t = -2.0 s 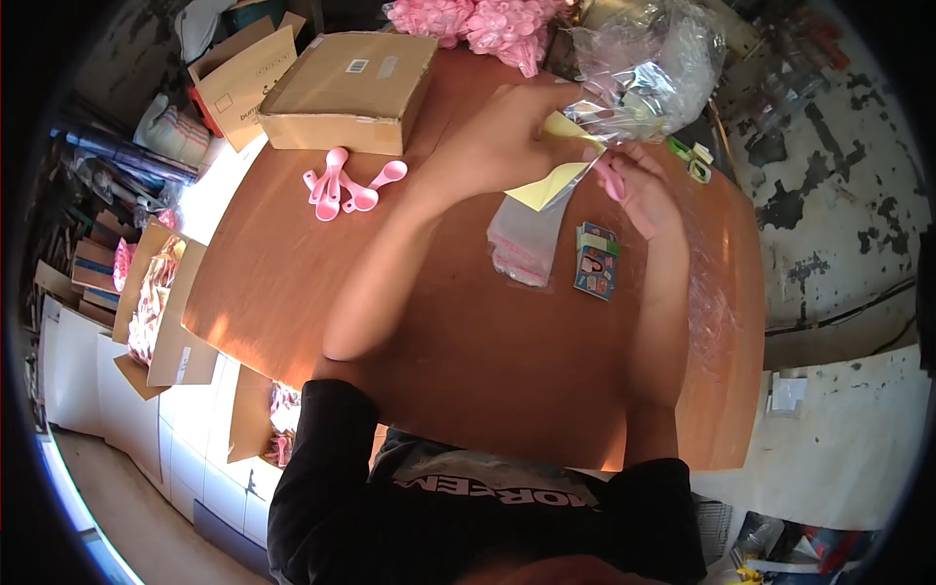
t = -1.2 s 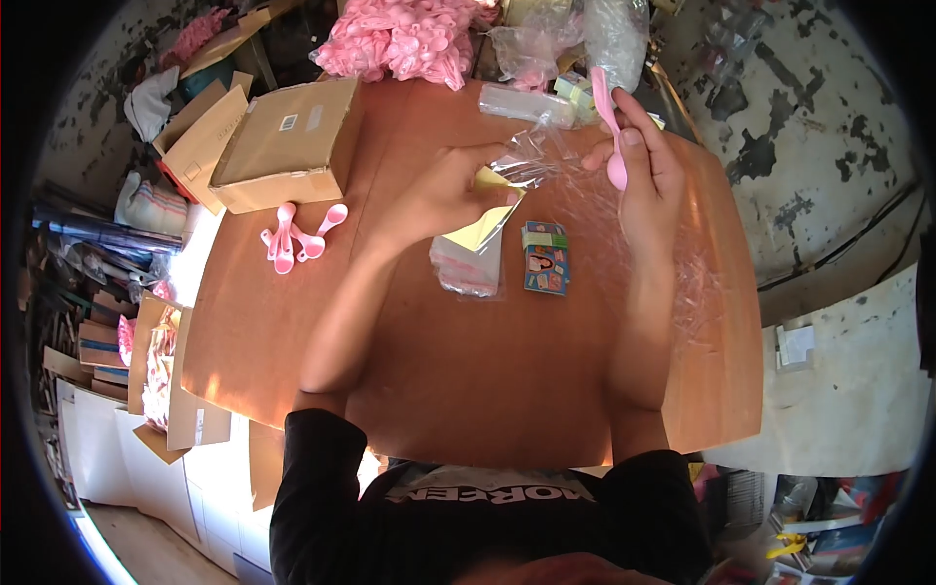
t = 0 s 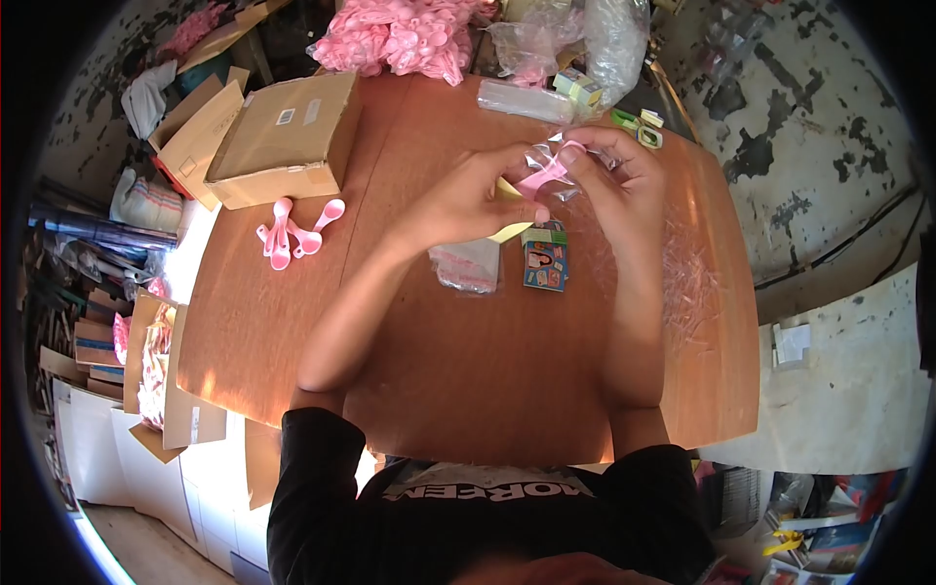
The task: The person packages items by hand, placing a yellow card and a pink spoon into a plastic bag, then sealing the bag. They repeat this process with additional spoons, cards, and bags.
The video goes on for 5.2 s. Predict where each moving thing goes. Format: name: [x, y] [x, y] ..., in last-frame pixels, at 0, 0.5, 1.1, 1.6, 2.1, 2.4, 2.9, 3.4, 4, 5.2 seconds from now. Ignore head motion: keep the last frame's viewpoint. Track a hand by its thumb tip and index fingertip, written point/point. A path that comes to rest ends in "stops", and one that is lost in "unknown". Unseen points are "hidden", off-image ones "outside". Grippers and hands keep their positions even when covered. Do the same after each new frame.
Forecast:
clear plastic bag: [529, 190] [537, 204] [515, 236] [528, 223] [499, 193] [501, 202] [519, 197] [535, 206] [535, 211] [487, 217]
yellow card: [510, 222] [526, 230] [498, 253] [511, 249] [488, 210] [488, 221] [510, 219] [523, 231] [529, 233] [479, 242]
pink plastic spoon: [547, 174] [543, 203] [529, 230] [536, 219] [509, 189] [512, 197] [528, 187] [541, 180] [547, 181] [497, 180]
left hand: [549, 214]/[550, 169] [538, 178]/[547, 159] [536, 199]/[545, 184] [527, 178]/[537, 172] [502, 138]/[516, 135] [506, 146]/[517, 142] [522, 178]/[520, 112] [538, 189]/[545, 149] [520, 154]/[528, 146] [459, 200]/[453, 157]
right hand: [569, 151]/[571, 136] [564, 172]/[555, 153] [559, 189]/[558, 180] [646, 176]/[646, 167] [656, 186]/[650, 182] [617, 192]/[616, 175] [549, 167]/[545, 161] [563, 168]/[556, 158] [577, 166]/[572, 152] [572, 198]/[581, 153]

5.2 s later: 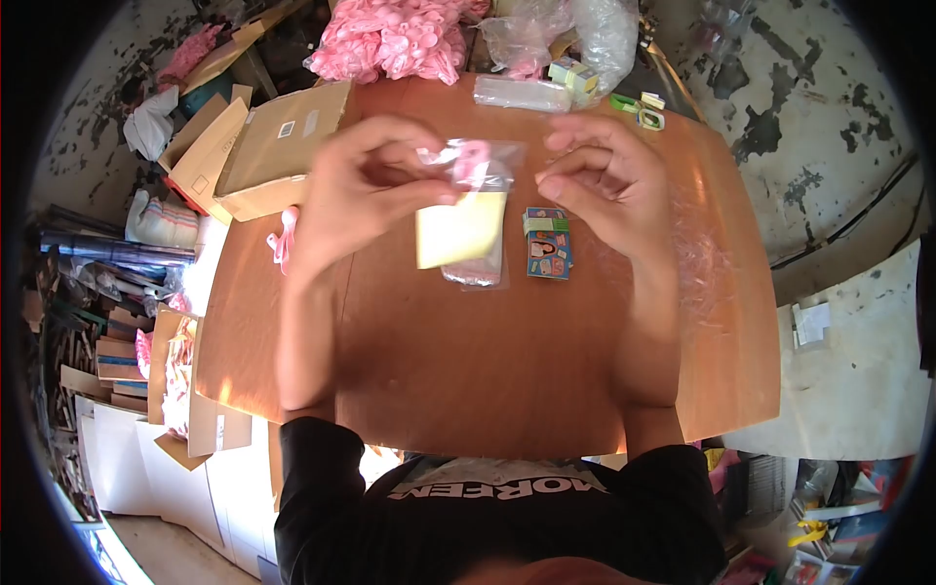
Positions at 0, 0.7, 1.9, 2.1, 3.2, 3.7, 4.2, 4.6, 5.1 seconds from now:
clear plastic bag: hidden [469, 213] [465, 140] [457, 140] [488, 173] [482, 203] [441, 151] [430, 157] [435, 159]
yellow card: hidden [543, 258] [533, 242] [535, 241] [508, 169] [467, 218] [429, 195] [420, 204] [418, 212]
pink plastic spoon: [331, 223] [331, 223] [331, 223] [331, 223] [331, 223] [331, 223] [331, 223] [320, 238] [376, 225]
left hand: [437, 191]/[426, 150] [234, 433]/[214, 432] [452, 151]/[456, 153] [449, 138]/[453, 136] [489, 182]/[490, 176] [512, 175]/[521, 157] [467, 153]/[469, 128] [459, 154]/[472, 118] [460, 160]/[466, 123]
right hand: [548, 179]/[553, 133] [474, 227]/[477, 220] [544, 265]/[541, 251] [547, 272]/[546, 255] [541, 158]/[539, 146] [508, 203]/[505, 188] [520, 115]/[518, 96] [324, 229]/[304, 227] [381, 241]/[368, 213]

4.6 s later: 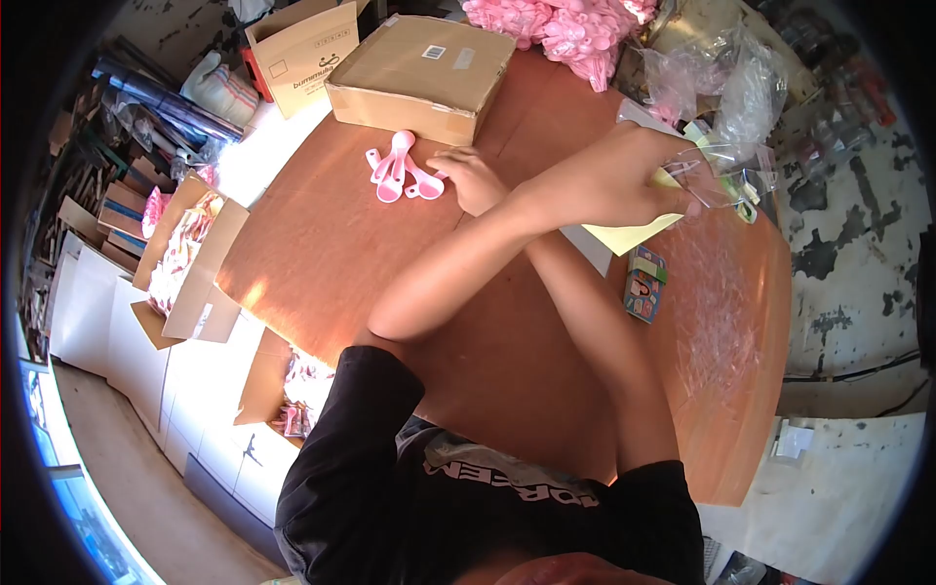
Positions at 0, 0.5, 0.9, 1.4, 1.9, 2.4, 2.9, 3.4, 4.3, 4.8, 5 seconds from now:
clear plastic bag: [670, 193] [675, 199] [668, 199] [685, 225] [689, 241] [684, 255] [666, 271] [695, 262] [711, 228] [686, 246] [695, 239]
yellow card: [633, 224] [630, 230] [627, 226] [649, 245] [653, 260] [663, 269] [641, 280] [677, 282] [691, 235] [666, 264] [674, 257]
pink plastic spoon: [433, 178] [505, 195] [746, 214] [769, 221] [695, 220] [678, 233] [667, 252] [683, 221] [723, 220] [690, 239] [693, 224]
left hand: [692, 206]/[715, 184] [692, 212]/[707, 183] [678, 213]/[687, 188] [694, 245]/[698, 217] [690, 264]/[704, 227] [702, 218]/[705, 211] [689, 239]/[702, 233] [705, 208]/[714, 200] [722, 201]/[722, 148] [694, 253]/[716, 186] [701, 244]/[716, 173]
right hand: [452, 174]/[431, 162] [518, 218]/[514, 182] [751, 217]/[779, 192] [792, 235]/[826, 236] [734, 219]/[738, 208] [728, 226]/[730, 211] [714, 240]/[716, 235] [818, 269]/[812, 260] [738, 209]/[734, 203] [719, 216]/[716, 207] [729, 223]/[725, 209]

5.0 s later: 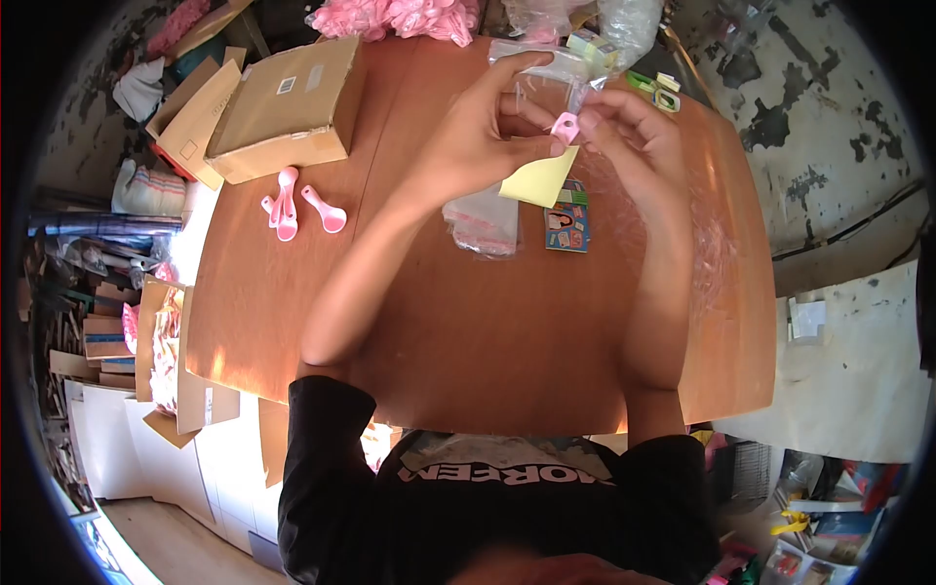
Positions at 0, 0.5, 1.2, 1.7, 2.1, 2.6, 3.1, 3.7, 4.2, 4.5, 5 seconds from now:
clear plastic bag: [551, 146] [553, 156] [525, 173] [522, 168] [520, 159] [263, 424] hidden hidden hidden hidden hidden
yellow card: [538, 177] [548, 180] [521, 190] [517, 188] [514, 176] [268, 428] hidden hidden hidden hidden hidden
clear plastic bag: hidden hidden hidden hidden hidden [488, 182] [488, 182] [484, 176] [485, 171] [498, 118] [489, 97]
left hand: [565, 149]/[552, 66] [536, 97]/[538, 90] [501, 109]/[516, 97] [486, 105]/[509, 100] [502, 107]/[507, 89] [271, 422]/[261, 391] [280, 429]/[270, 422] [473, 194]/[488, 166] [481, 191]/[492, 164] [477, 122]/[482, 118] [464, 92]/[470, 78]
right hand: [589, 110]/[583, 98] [593, 110]/[585, 95] [585, 133]/[572, 121] [579, 149]/[572, 125] [559, 156]/[567, 121] [587, 148]/[588, 104] [499, 193]/[496, 181] [504, 188]/[499, 185] [507, 165]/[505, 161] [544, 166]/[542, 160] [577, 246]/[569, 227]

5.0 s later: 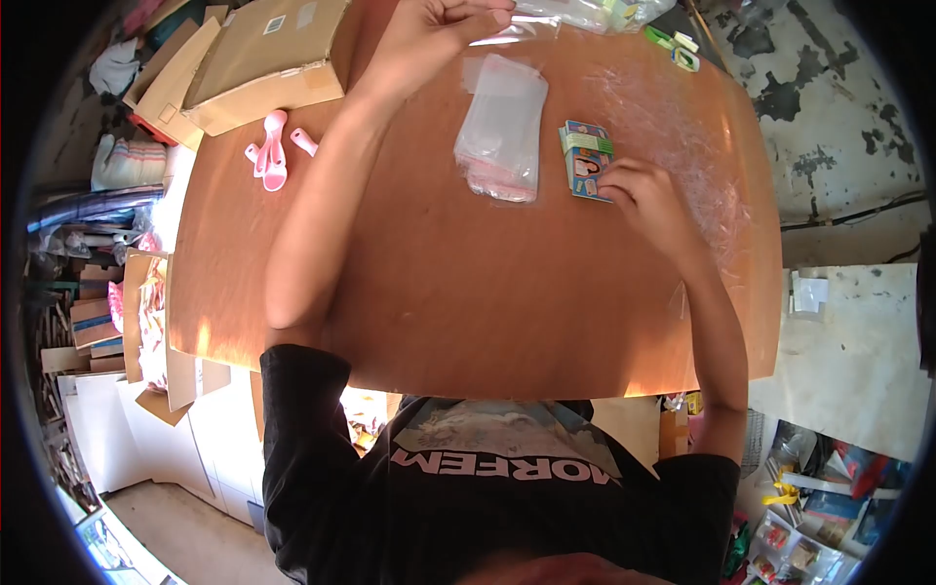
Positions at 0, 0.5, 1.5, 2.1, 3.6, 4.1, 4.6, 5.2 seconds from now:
clear plastic bag: [519, 29] [522, 39] [544, 98] [553, 100] [547, 81] [542, 92] [545, 103] [554, 127]
yellow card: [588, 164] [590, 165] [539, 116] [537, 98] [525, 110] [527, 121] [529, 136] [547, 151]
pink plastic spoon: [306, 142] [306, 142] [306, 142] [306, 142] [679, 31] [628, 37] [608, 57] [611, 120]
left hand: [498, 17]/[504, 4] [501, 27]/[510, 10] [565, 86]/[574, 63] [580, 112]/[596, 69] [569, 93]/[581, 42] [577, 102]/[583, 48] [585, 87]/[576, 13] [582, 70]/[591, 72]
right hand: [608, 197]/[601, 176] [618, 187]/[621, 178] [592, 81]/[591, 70] [571, 114]/[568, 113] [701, 31]/[738, 14] [645, 29]/[667, 1] [625, 45]/[622, 25] [632, 65]/[629, 44]

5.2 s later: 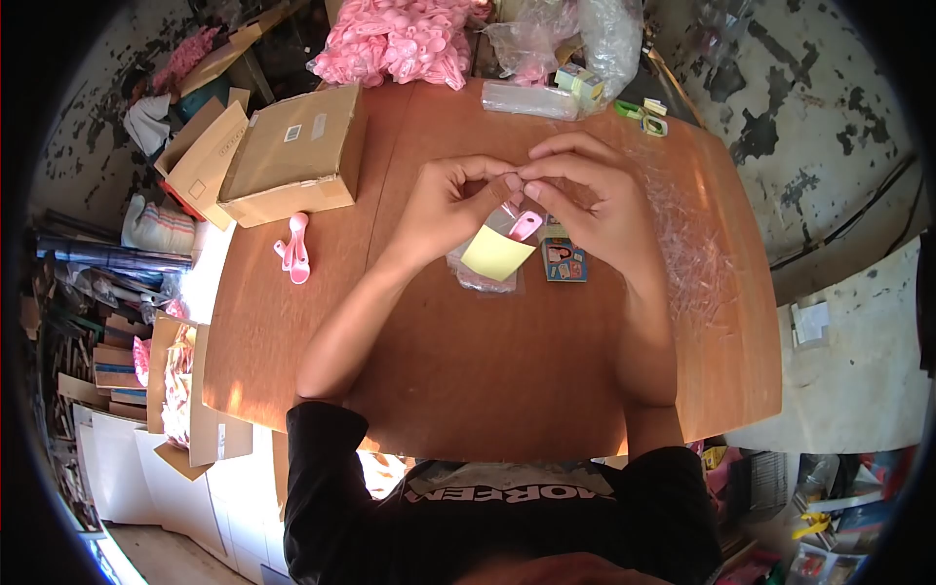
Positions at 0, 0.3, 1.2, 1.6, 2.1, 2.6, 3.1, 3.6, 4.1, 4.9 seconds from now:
clear plastic bag: [506, 231] [504, 247] [505, 240] [503, 251] [520, 263] [489, 215] [483, 215] [530, 187] [528, 194] [502, 227]
yellow card: [496, 253] [491, 268] [476, 263] [482, 273] [500, 281] [476, 238] [474, 237] [523, 215] [522, 216] [501, 242]
pink plastic spoon: [524, 227] [523, 237] [503, 256] [517, 254] [532, 272] [507, 213] [501, 213] [539, 193] [542, 173] [528, 186]
left hand: [514, 184]/[524, 182] [521, 199]/[530, 187] [502, 215]/[515, 204] [516, 213]/[528, 198] [526, 232]/[542, 210] [491, 170]/[497, 158] [492, 167]/[495, 158] [525, 228]/[536, 167] [522, 186]/[523, 156] [475, 179]/[487, 160]
right hand: [541, 176]/[535, 160] [536, 185]/[532, 170] [593, 175]/[590, 169] [545, 205]/[547, 189] [557, 215]/[561, 214] [719, 170]/[704, 161] [524, 196]/[525, 181] [544, 165]/[542, 154] [552, 164]/[544, 154] [546, 187]/[537, 171]

